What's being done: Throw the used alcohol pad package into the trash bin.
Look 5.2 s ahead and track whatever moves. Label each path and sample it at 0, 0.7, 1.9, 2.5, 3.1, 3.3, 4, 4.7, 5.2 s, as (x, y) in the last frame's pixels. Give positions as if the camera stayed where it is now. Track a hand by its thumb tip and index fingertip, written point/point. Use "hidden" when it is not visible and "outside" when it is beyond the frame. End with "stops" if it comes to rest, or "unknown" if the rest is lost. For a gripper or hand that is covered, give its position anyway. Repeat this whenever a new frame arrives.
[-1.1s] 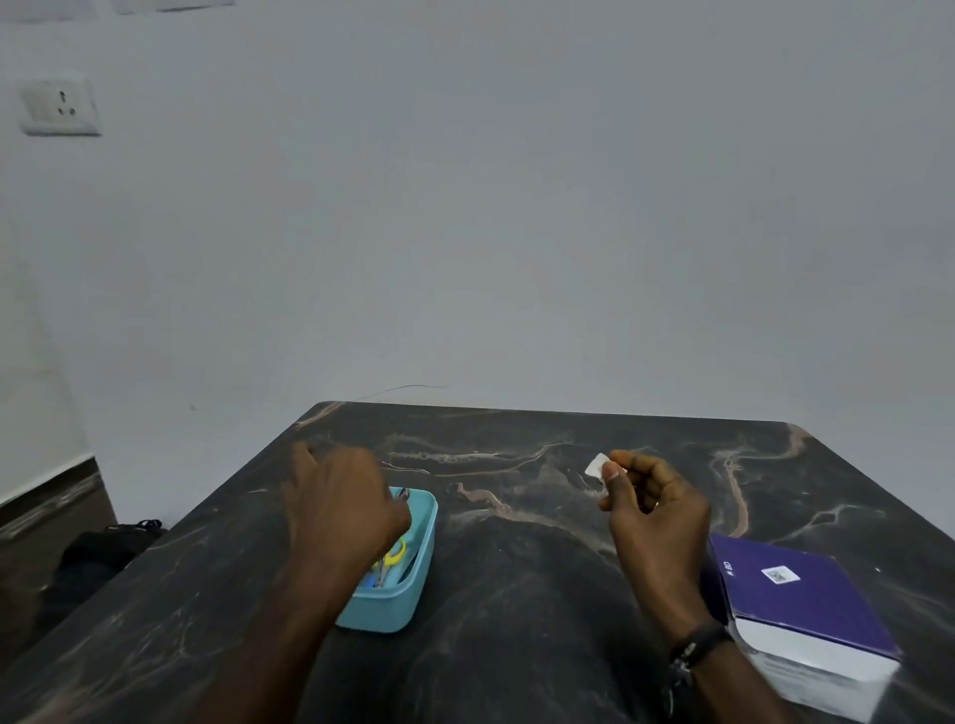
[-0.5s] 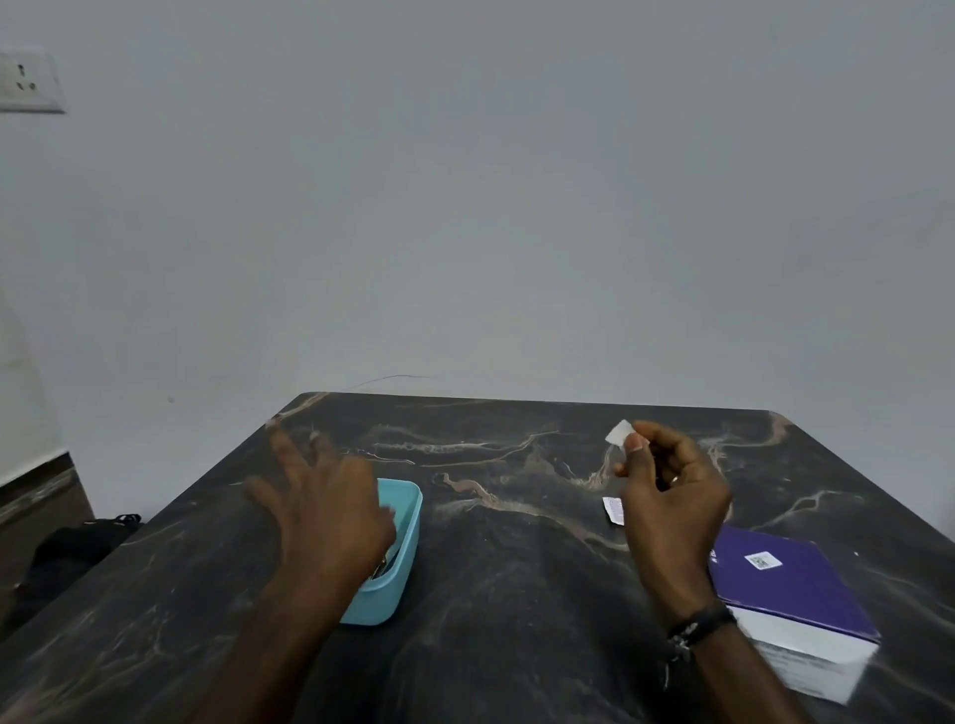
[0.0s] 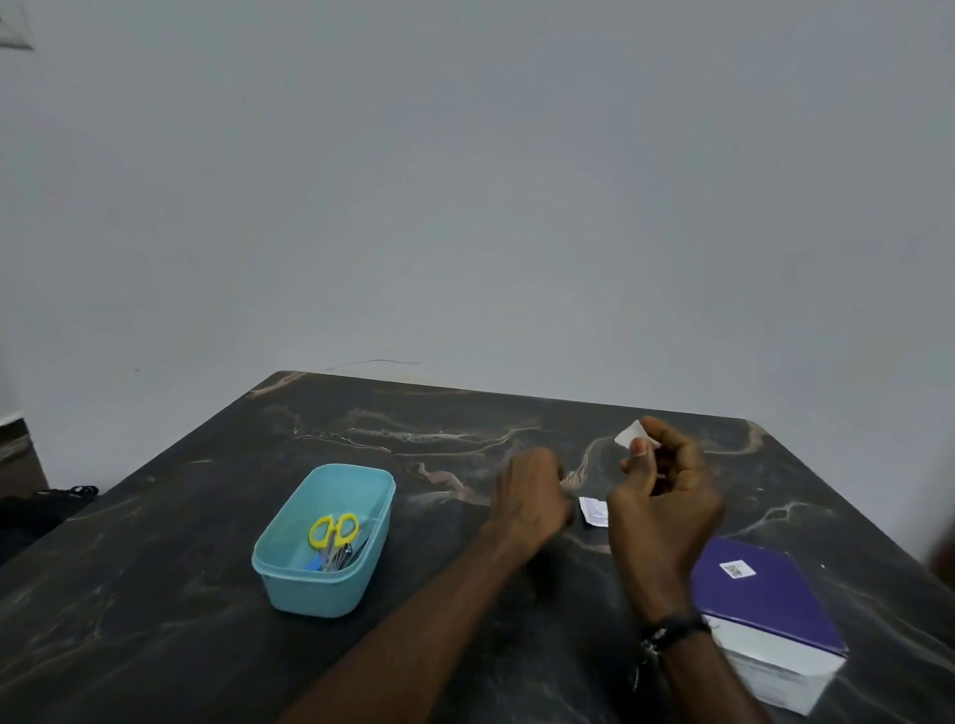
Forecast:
white alcohol pad: (634, 436) (593, 449) hidden hidden hidden hidden hidden hidden hidden
white printed alcohol pad package: (594, 512) (552, 487) (516, 496) (516, 500) (518, 502) (519, 502) (511, 508) stops
left hand: (562, 497)/(559, 506) (544, 475)/(547, 473) (515, 501)/(512, 481) (514, 498)/(511, 486) (508, 497)/(523, 489) (520, 495)/(518, 483) (507, 492)/(497, 453) (516, 502)/(518, 493) (516, 499)/(513, 492)
right hand: (639, 442)/(644, 420) (602, 454)/(595, 427) (531, 495)/(537, 476) (526, 499)/(528, 486) (539, 502)/(524, 497) (543, 496)/(519, 496) (520, 516)/(516, 499) (530, 508)/(524, 498) (521, 495)/(519, 494)

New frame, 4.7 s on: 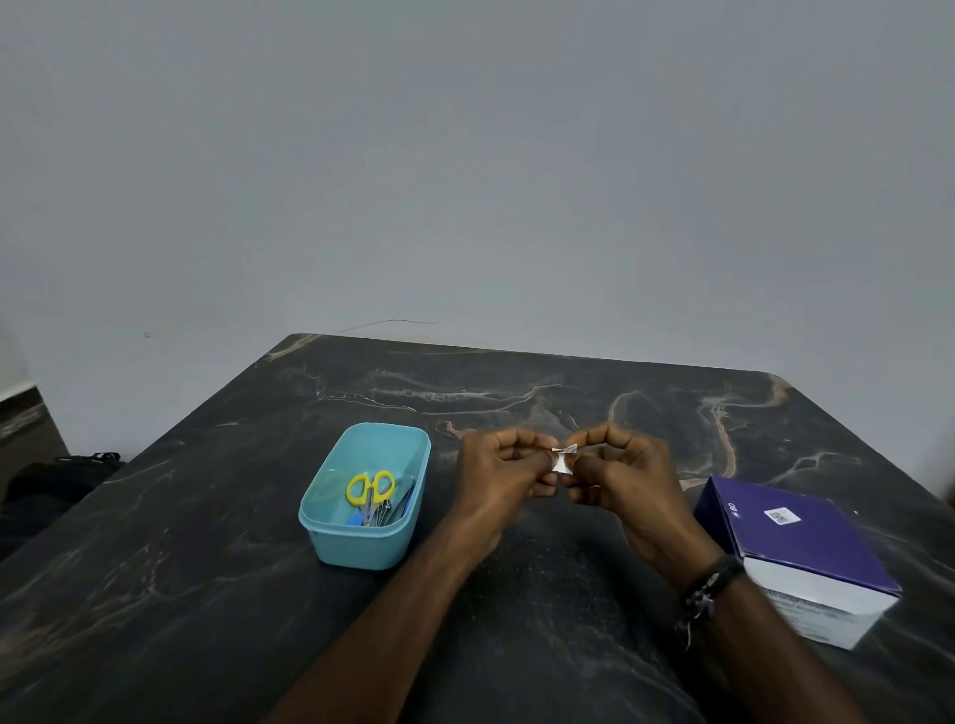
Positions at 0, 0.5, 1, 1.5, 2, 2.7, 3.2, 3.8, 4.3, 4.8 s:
white printed alcohol pad package: (561, 460) (554, 460) (562, 467) (557, 467) (557, 435) (635, 408) outside outside outside hidden
left hand: (554, 457)/(556, 448) (556, 453)/(550, 447) (558, 452)/(561, 457) (543, 453)/(550, 457) (551, 443)/(550, 428) (618, 414)/(621, 401) outside outside outside outside
right hand: (570, 463)/(565, 452) (561, 450)/(558, 449) (561, 463)/(563, 455) (550, 461)/(557, 460) (566, 441)/(565, 422) (649, 416)/(657, 404) outside outside outside outside

